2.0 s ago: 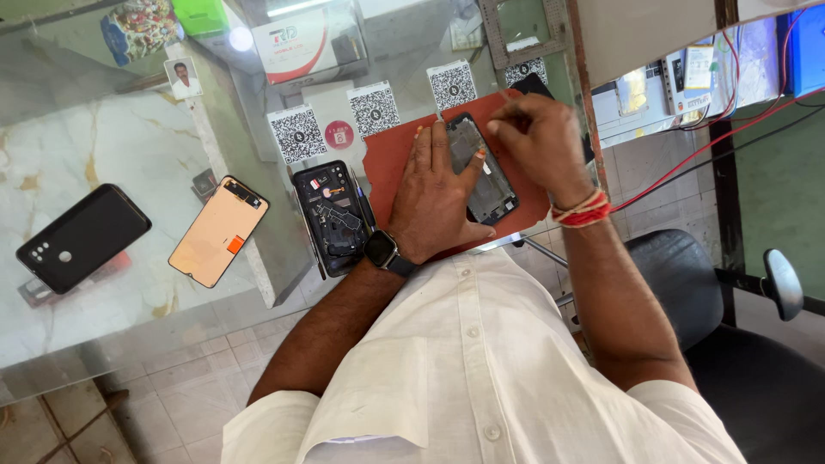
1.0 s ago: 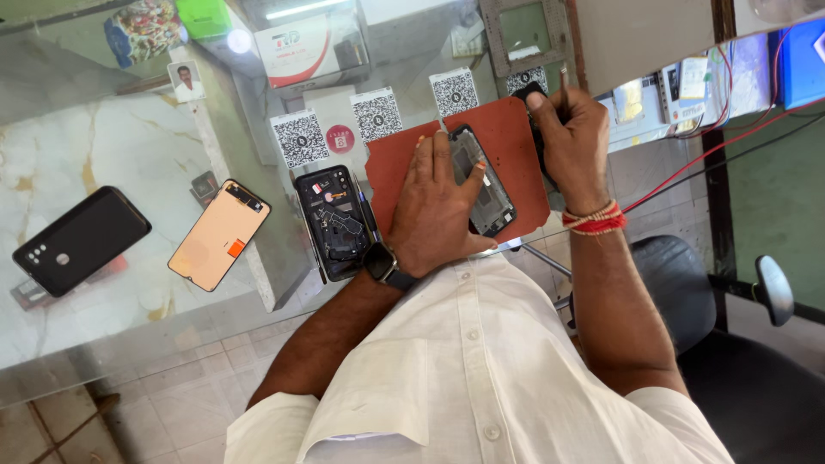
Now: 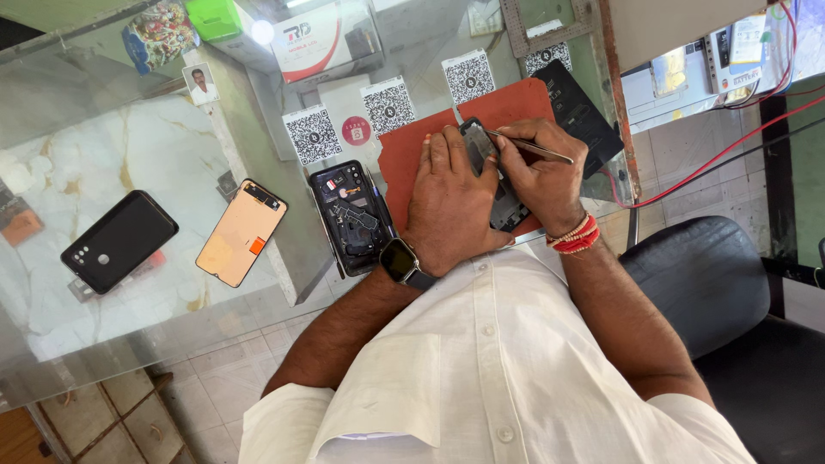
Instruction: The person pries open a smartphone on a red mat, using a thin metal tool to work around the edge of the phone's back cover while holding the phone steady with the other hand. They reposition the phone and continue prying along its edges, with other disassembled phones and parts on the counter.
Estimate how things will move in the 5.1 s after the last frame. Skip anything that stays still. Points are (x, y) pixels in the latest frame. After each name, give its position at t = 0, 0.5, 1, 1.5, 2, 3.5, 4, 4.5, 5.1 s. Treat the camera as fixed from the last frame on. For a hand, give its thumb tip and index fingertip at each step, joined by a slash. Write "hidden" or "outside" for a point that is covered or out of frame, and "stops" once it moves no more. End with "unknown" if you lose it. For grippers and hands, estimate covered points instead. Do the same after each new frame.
thin metal tweezers: (526, 146) (520, 163) (517, 167) (522, 168) (516, 167) (517, 173) (523, 172) stops
right hand: (501, 138)/(505, 130) (497, 152)/(508, 152) (493, 150)/(504, 150) (499, 154)/(510, 153) (494, 147)/(504, 148) (496, 153)/(503, 152) (499, 153)/(511, 154) (496, 154)/(509, 155) (504, 151)/(512, 152)

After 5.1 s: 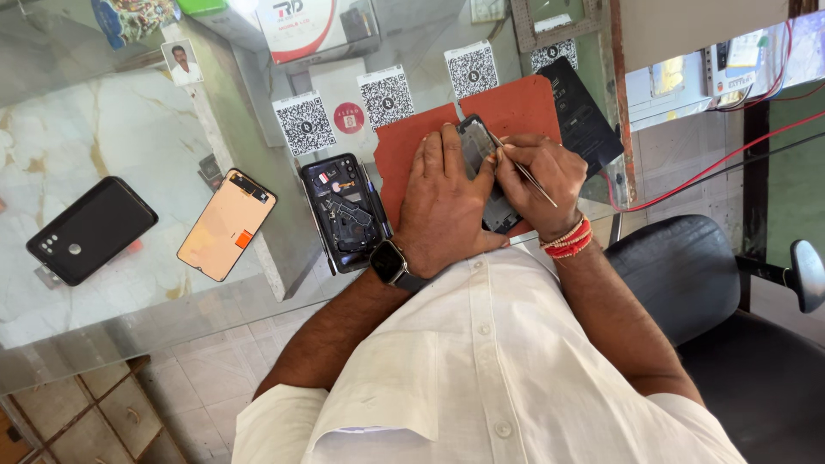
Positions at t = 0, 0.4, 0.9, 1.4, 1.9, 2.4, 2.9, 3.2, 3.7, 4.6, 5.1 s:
thin metal tweezers: (522, 169) (521, 172) (519, 170) (526, 182) (538, 204) (549, 224) (555, 232) (557, 234) (527, 117) (539, 170) (513, 147)
left hand: (505, 241)/(489, 149) (506, 240)/(488, 149) (505, 242)/(488, 149) (505, 241)/(488, 149) (504, 242)/(486, 147) (503, 242)/(486, 147) (506, 243)/(488, 148) (501, 242)/(486, 148) (492, 235)/(490, 151) (493, 236)/(488, 153) (468, 196)/(413, 111)
right hand: (501, 147)/(510, 149) (496, 147)/(508, 150) (494, 148)/(505, 151) (507, 161)/(514, 164) (516, 181)/(524, 184) (529, 203)/(537, 205) (536, 209)/(543, 213) (535, 213)/(544, 217) (502, 114)/(514, 126) (515, 177)/(520, 166) (499, 154)/(502, 141)

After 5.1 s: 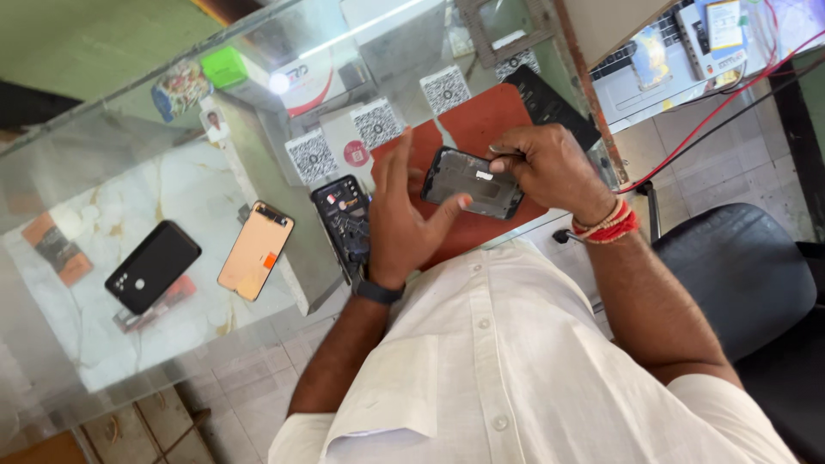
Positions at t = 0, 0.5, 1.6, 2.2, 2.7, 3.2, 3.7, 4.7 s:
dark gray smartphone frame: (472, 183) (476, 171) (474, 173) (476, 170) (478, 170) stops
thin metal tweezers: (505, 155) (552, 142) (480, 152) (526, 123) (503, 195) (524, 158) (506, 191) (529, 173)
left hand: (466, 202)/(405, 135) (455, 184)/(451, 169) (449, 184)/(459, 169) (448, 177)/(458, 163) (450, 179)/(462, 164) (451, 180)/(461, 165) (454, 181)/(463, 166) (460, 176)/(469, 161)
right hand: (493, 163)/(494, 151) (522, 140)/(515, 161) (459, 163)/(461, 162) (485, 127)/(492, 125) (470, 184)/(479, 184) (486, 149)/(492, 152) (477, 174)/(488, 178) (488, 156)/(497, 163)

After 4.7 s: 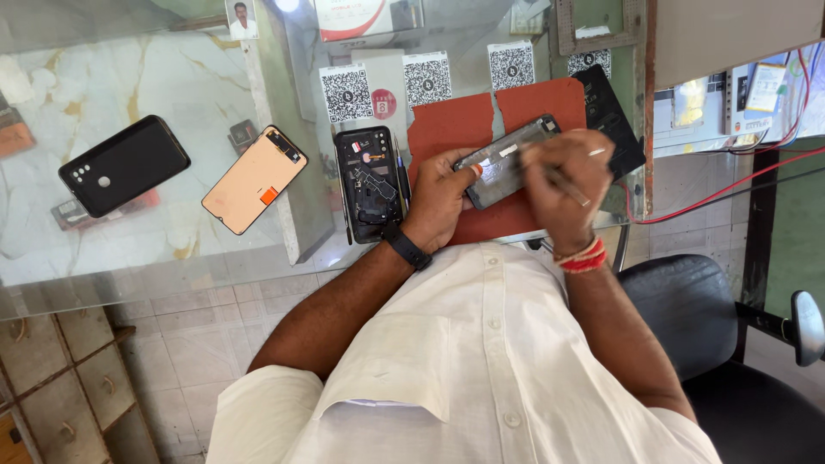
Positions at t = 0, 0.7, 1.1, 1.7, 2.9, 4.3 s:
thin metal tweezers: (557, 178) (517, 188) (515, 189) (512, 189) (514, 186) (559, 155)
left hand: (483, 160)/(495, 148) (482, 157)/(494, 144) (480, 161)/(490, 147) (479, 160)/(491, 147) (472, 163)/(482, 148) (462, 170)/(470, 154)
right hand: (520, 149)/(529, 158) (492, 175)/(498, 176) (488, 176)/(493, 174) (486, 176)/(491, 177) (502, 162)/(505, 165) (541, 130)/(547, 136)

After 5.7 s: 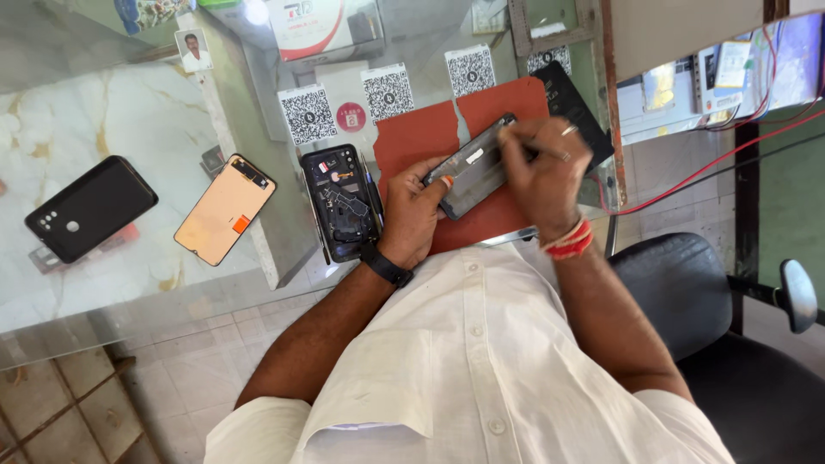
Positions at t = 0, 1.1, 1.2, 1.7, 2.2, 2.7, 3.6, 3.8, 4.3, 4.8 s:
thin metal tweezers: (538, 144) (490, 189) (525, 158) (542, 149) (474, 195) (505, 155) (496, 187) (491, 189) (492, 191) (519, 170)
left hand: (450, 178)/(458, 159) (460, 166)/(471, 151) (460, 168)/(469, 152) (461, 164)/(469, 148) (459, 170)/(468, 153) (457, 170)/(467, 153) (449, 166)/(461, 154) stops
right hand: (507, 130)/(514, 132) (465, 168)/(468, 169) (482, 147)/(486, 148) (516, 135)/(520, 134) (484, 169)/(461, 159) (518, 147)/(501, 123) (465, 180)/(467, 174) (462, 178)/(464, 175) (461, 178)/(463, 174) (498, 149)/(499, 151)

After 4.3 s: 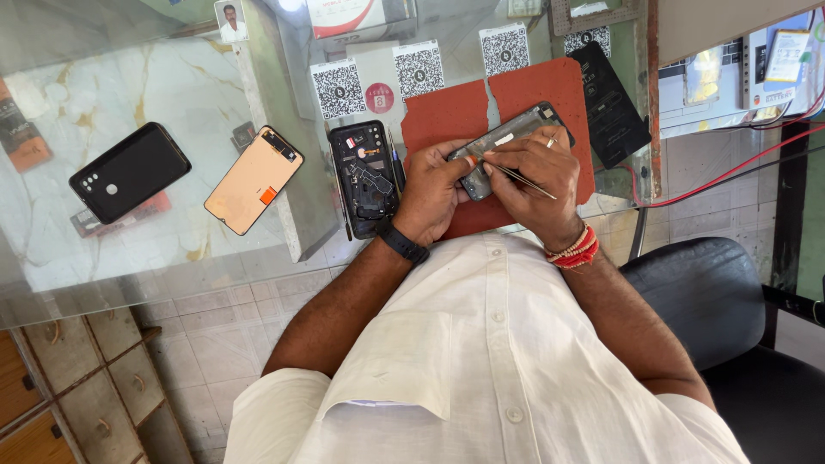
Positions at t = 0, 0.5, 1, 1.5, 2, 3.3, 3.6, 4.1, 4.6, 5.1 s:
dark gray smartphone frame: (508, 150) (504, 151) (505, 151) (503, 158) (497, 172) (502, 165) (496, 167) (485, 160) (497, 130) (501, 166)
thin metal tweezers: (518, 178) (548, 158) (561, 153) (556, 167) (518, 139) (556, 114) (525, 123) (559, 144) (599, 169) (596, 126)
left hand: (475, 152)/(488, 140) (474, 152)/(486, 137) (478, 154)/(490, 139) (475, 153)/(489, 139) (484, 170)/(493, 152) (471, 166)/(484, 149) (464, 168)/(476, 153) (456, 162)/(467, 147) (456, 162)/(466, 131) (450, 118)/(492, 130)
right hand: (487, 163)/(489, 159) (526, 136)/(528, 137) (528, 127)/(534, 131) (533, 145)/(533, 150) (493, 152)/(498, 144) (540, 110)/(549, 107) (511, 131)/(521, 127) (492, 167)/(493, 162) (575, 140)/(588, 148) (545, 137)/(546, 128)

